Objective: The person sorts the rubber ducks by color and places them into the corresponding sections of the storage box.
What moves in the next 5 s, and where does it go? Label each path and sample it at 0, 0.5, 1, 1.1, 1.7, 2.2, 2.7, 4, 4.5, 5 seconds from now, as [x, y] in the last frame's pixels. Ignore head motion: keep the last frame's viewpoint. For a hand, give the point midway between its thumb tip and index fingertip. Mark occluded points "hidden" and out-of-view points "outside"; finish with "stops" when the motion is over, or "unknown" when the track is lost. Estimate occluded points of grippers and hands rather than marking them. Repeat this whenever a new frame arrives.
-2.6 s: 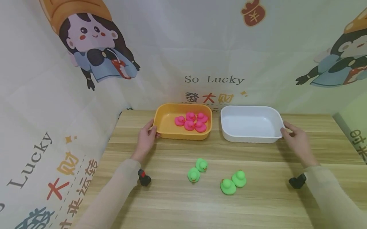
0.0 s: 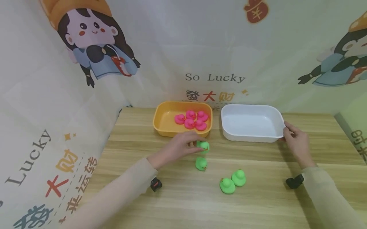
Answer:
small green rubber duck: [203, 147] [227, 122] [242, 121] [242, 123] [241, 128] [240, 126] stops
small green rubber duck: [201, 164] [201, 164] [201, 164] [201, 164] [201, 164] [201, 164] [201, 164] [202, 164] [201, 164] [212, 155]
left hand: [199, 144] [223, 122] [235, 122] [236, 124] [233, 125] [233, 121] [237, 121] [201, 163] [199, 160] [209, 151]

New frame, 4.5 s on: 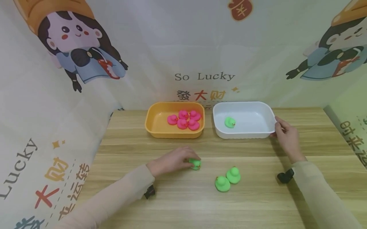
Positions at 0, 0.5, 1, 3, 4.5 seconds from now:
small green rubber duck: [195, 164] [205, 154] [222, 124] stops
left hand: [193, 160] [202, 150] [217, 123] [223, 119] [213, 178]

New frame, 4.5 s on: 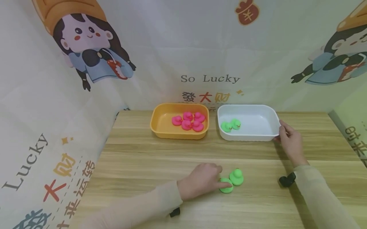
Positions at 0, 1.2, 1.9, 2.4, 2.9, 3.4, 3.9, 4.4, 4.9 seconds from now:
green rubber duck: [226, 185] [220, 179] [225, 159] [240, 128] [238, 128] [236, 129] stops
left hand: [216, 179] [214, 173] [221, 155] [234, 125] [233, 125] [230, 126] [227, 126] [231, 125] [238, 145]

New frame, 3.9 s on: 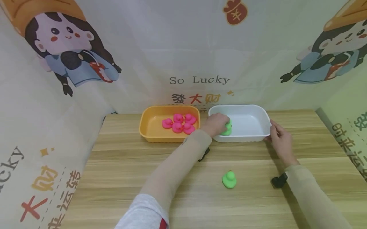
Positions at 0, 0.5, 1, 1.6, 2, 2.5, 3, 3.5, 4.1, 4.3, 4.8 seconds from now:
green rubber duck: [229, 180] [229, 180] [229, 180] [229, 180] [229, 179] [229, 179] [229, 179] [231, 171] [239, 138] [242, 127] [241, 125]
left hand: [219, 126] [223, 126] [230, 147] [223, 172] [222, 174] [222, 174] [223, 173] [224, 166] [233, 135] [235, 125] [234, 122]

